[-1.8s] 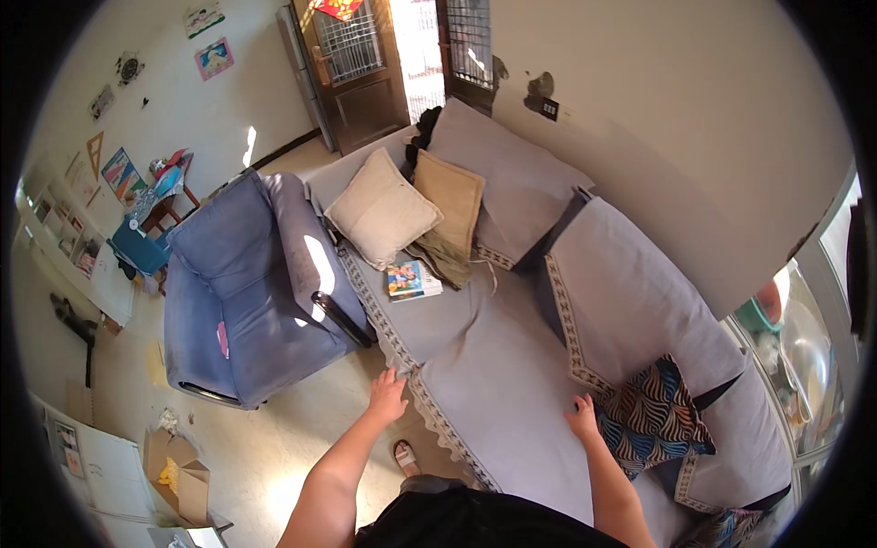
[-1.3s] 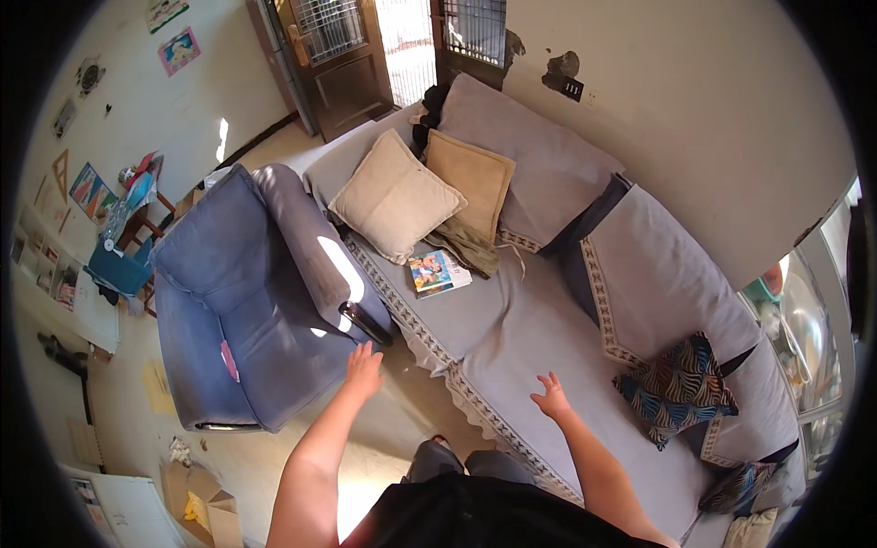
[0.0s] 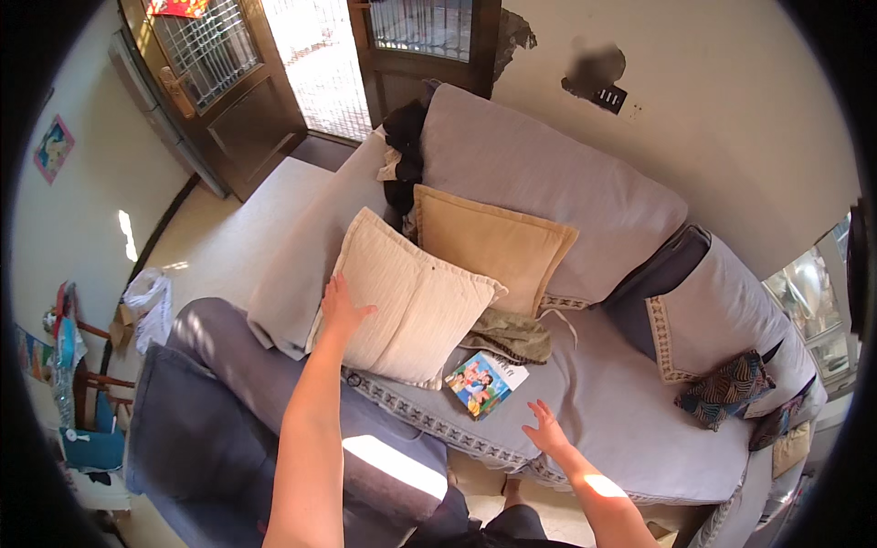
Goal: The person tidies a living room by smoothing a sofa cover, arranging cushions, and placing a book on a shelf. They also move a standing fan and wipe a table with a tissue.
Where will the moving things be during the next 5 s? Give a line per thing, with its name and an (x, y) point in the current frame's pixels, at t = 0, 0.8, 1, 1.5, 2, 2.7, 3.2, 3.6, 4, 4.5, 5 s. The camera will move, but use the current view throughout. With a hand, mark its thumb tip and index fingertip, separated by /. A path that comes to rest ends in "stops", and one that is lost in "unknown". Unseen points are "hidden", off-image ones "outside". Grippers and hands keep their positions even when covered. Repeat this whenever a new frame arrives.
cream square cushion: (406, 301) (394, 352) (378, 372) (153, 508) (248, 487) stops
olive green garment: (510, 336) (510, 336) (510, 336) (510, 336) (510, 336) (510, 336) (455, 325) (452, 307) (392, 386) (214, 400) (208, 364)
left hand: (373, 311)/(339, 276) (405, 379)/(405, 371) (347, 432)/(343, 427) (138, 523)/(131, 524) (257, 462)/(247, 454) (334, 399)/(321, 384) (350, 397)/(342, 387) (391, 378)/(389, 379) (365, 344)/(358, 314) (205, 363)/(183, 329) (337, 375)/(333, 365)
right hand: (524, 429)/(532, 404) (495, 374)/(525, 325) (482, 361)/(497, 301) (269, 474)/(246, 434) (405, 420)/(400, 392) (485, 362)/(486, 343) (499, 344)/(503, 337) (491, 316)/(479, 308) (406, 406)/(377, 392) (296, 480)/(268, 449) (456, 380)/(455, 369)

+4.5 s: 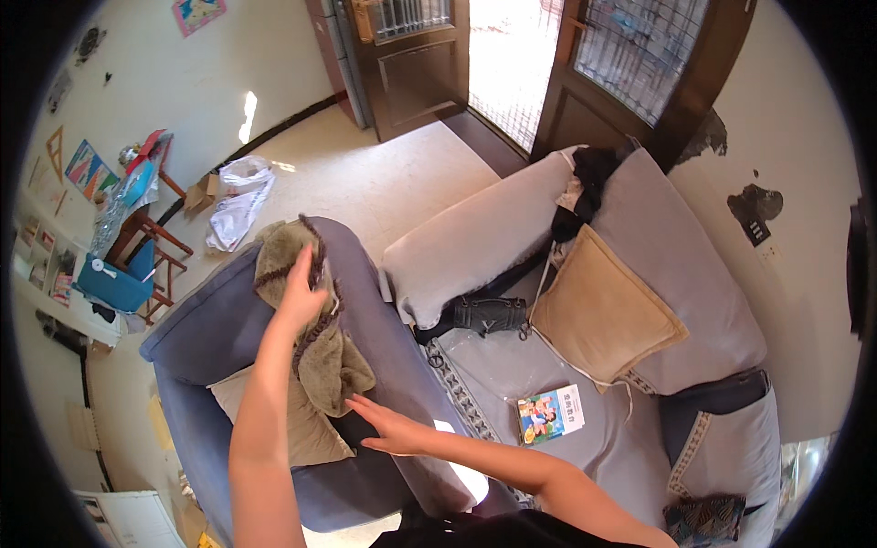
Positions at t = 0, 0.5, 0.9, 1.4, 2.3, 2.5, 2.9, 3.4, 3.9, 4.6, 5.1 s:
olive green garment: (315, 326) (318, 291) stops
tan square cushion: (604, 308) (604, 308) (604, 308) (604, 308) (604, 308) (604, 308) (604, 308) (604, 308) (604, 308) (604, 308) (626, 363)
gray sofa seat cover with patterned trim: (603, 445) (603, 445) (603, 445) (588, 446) (595, 450) (591, 454) (586, 456) (582, 455) (584, 455) (584, 469) (584, 469)
left hand: (331, 291)/(321, 247) (440, 355)/(441, 345) (443, 365)/(439, 354) (439, 344)/(428, 341) (418, 344)/(413, 335) (418, 351)/(413, 334) (417, 343)/(415, 329) (406, 327)/(403, 325) (419, 340)/(417, 330) (472, 390)/(478, 371) (496, 398)/(500, 382)
right hand: (369, 439)/(356, 399) (528, 405)/(531, 395) (528, 408)/(532, 401) (474, 428)/(477, 429) (523, 432)/(529, 427) (530, 471)/(543, 467) (513, 481)/(518, 477) (503, 477)/(503, 475) (500, 478)/(502, 475) (653, 347)/(684, 330) (668, 408)/(682, 401)

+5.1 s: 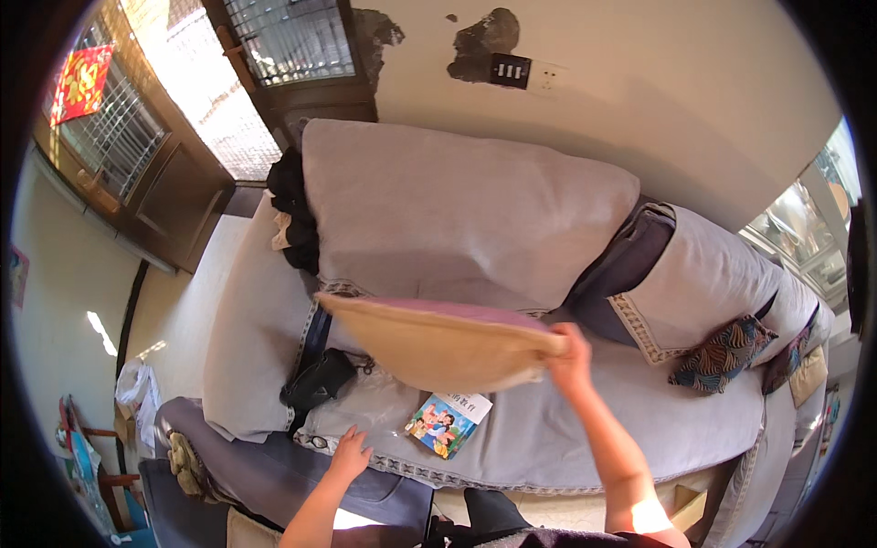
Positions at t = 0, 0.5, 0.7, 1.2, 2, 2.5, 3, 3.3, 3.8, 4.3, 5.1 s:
tan square cushion: (445, 344) (555, 326) stops
long white fabric strap: (411, 356) (411, 356) (411, 356) (395, 344) (356, 379) (258, 450) (213, 507) (181, 489) (234, 496) (261, 472) (258, 467)
left hand: (372, 450)/(366, 433) (382, 451)/(376, 435) (374, 455)/(367, 442) (371, 463)/(364, 449) (349, 379)/(332, 356) (294, 456)/(295, 446) (163, 506)/(206, 522) unknown
right hand: (539, 350)/(551, 331) (578, 346)/(586, 321) (467, 375)/(464, 362) (438, 358)/(436, 359) (374, 423)/(359, 425) (312, 535)/(314, 537) (310, 494)/(271, 433) (253, 537)/(248, 525) (266, 458)/(256, 444) (329, 444)/(319, 426) (418, 430)/(427, 426)

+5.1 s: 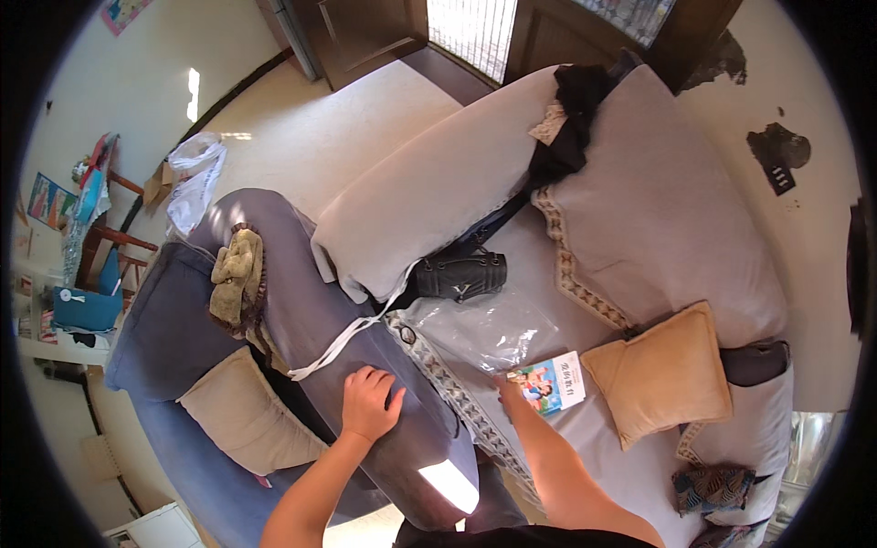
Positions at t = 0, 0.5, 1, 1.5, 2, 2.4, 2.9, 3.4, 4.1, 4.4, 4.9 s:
colorful children's book: (548, 385) (548, 385) (548, 385) (548, 385) (548, 385) (548, 385) (548, 385) (548, 385) (546, 387) (546, 380) (559, 400)
clear plastic bag: (480, 333) (477, 320) (470, 280) (374, 228) (367, 241) (375, 242) stops
black hair tie: (407, 334) (407, 334) (407, 334) (407, 334) (414, 338) (420, 340) (453, 362) hidden hidden hidden hidden
left hand: (401, 390)/(392, 380) (400, 391)/(391, 385) (399, 386)/(390, 366) (266, 278)/(291, 257) (336, 295)/(312, 259) (343, 320)/(330, 294) (337, 317)/(327, 297) (327, 307)/(317, 290) unknown
right hand: (493, 379)/(500, 380) (549, 341)/(547, 341) (537, 288)/(528, 281) (442, 149)/(451, 136) (399, 277)/(392, 248) (424, 348)/(419, 340) (448, 362)/(455, 360) (541, 413)/(535, 422) (536, 394)/(527, 403) (535, 390)/(528, 396) (563, 409)/(557, 405)

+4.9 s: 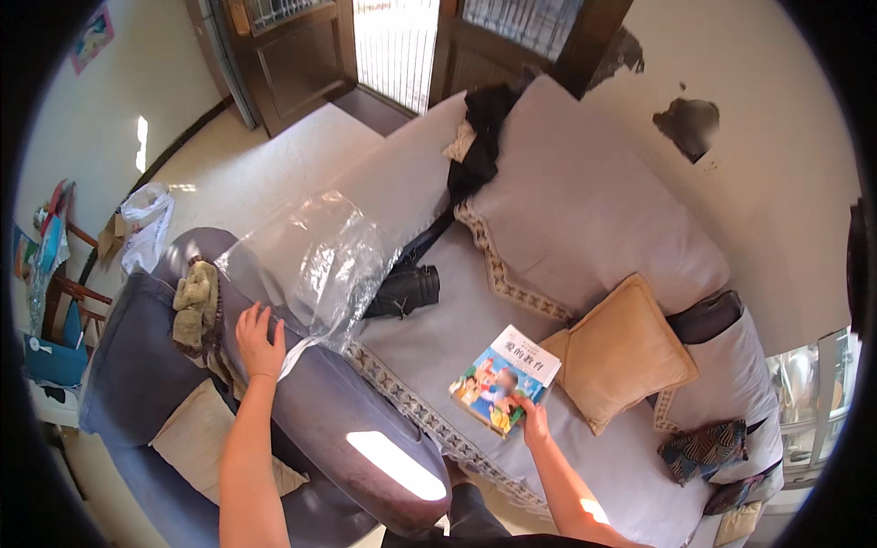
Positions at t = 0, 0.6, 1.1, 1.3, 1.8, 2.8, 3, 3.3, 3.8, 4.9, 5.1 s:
colorful children's book: (504, 379) outside hidden hidden hidden hidden hidden hidden hidden hidden hidden
left hand: (277, 325)/(266, 312) (318, 504)/(351, 478) outside outside unknown
right hand: (518, 397)/(512, 396) (422, 506)/(414, 493) outside outside unknown

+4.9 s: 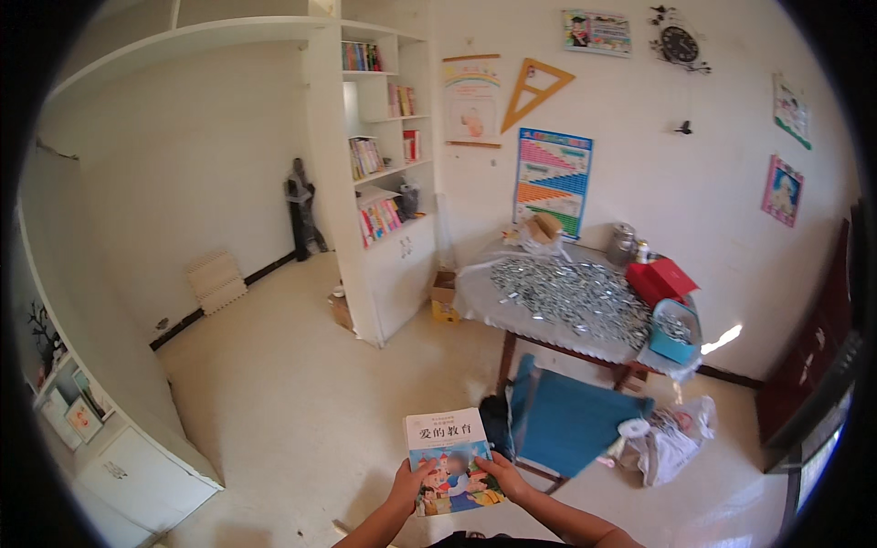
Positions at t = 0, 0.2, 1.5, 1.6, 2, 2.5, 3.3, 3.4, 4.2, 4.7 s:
colorful children's book: (454, 460) (427, 415) (406, 240) (406, 236) (400, 210) (387, 187) (376, 193) (376, 193) (374, 190) hidden
black hair tie: hidden hidden hidden hidden hidden hidden hidden hidden (363, 233) (336, 300)
left hand: (431, 461)/(427, 457) (406, 428)/(404, 424) (396, 254)/(393, 258) (396, 250)/(394, 256) (393, 226)/(392, 228) (384, 205)/(382, 207) (370, 206)/(363, 206) (370, 208)/(362, 206) (361, 233)/(361, 237) (336, 300)/(335, 304)
right hand: (477, 458)/(469, 458) (451, 420)/(444, 421) (419, 259)/(415, 264) (418, 254)/(415, 258) (415, 226)/(413, 231) (400, 201)/(398, 205) (380, 200)/(381, 203) (380, 200)/(381, 203) (362, 232)/(358, 233) (336, 297)/(332, 301)

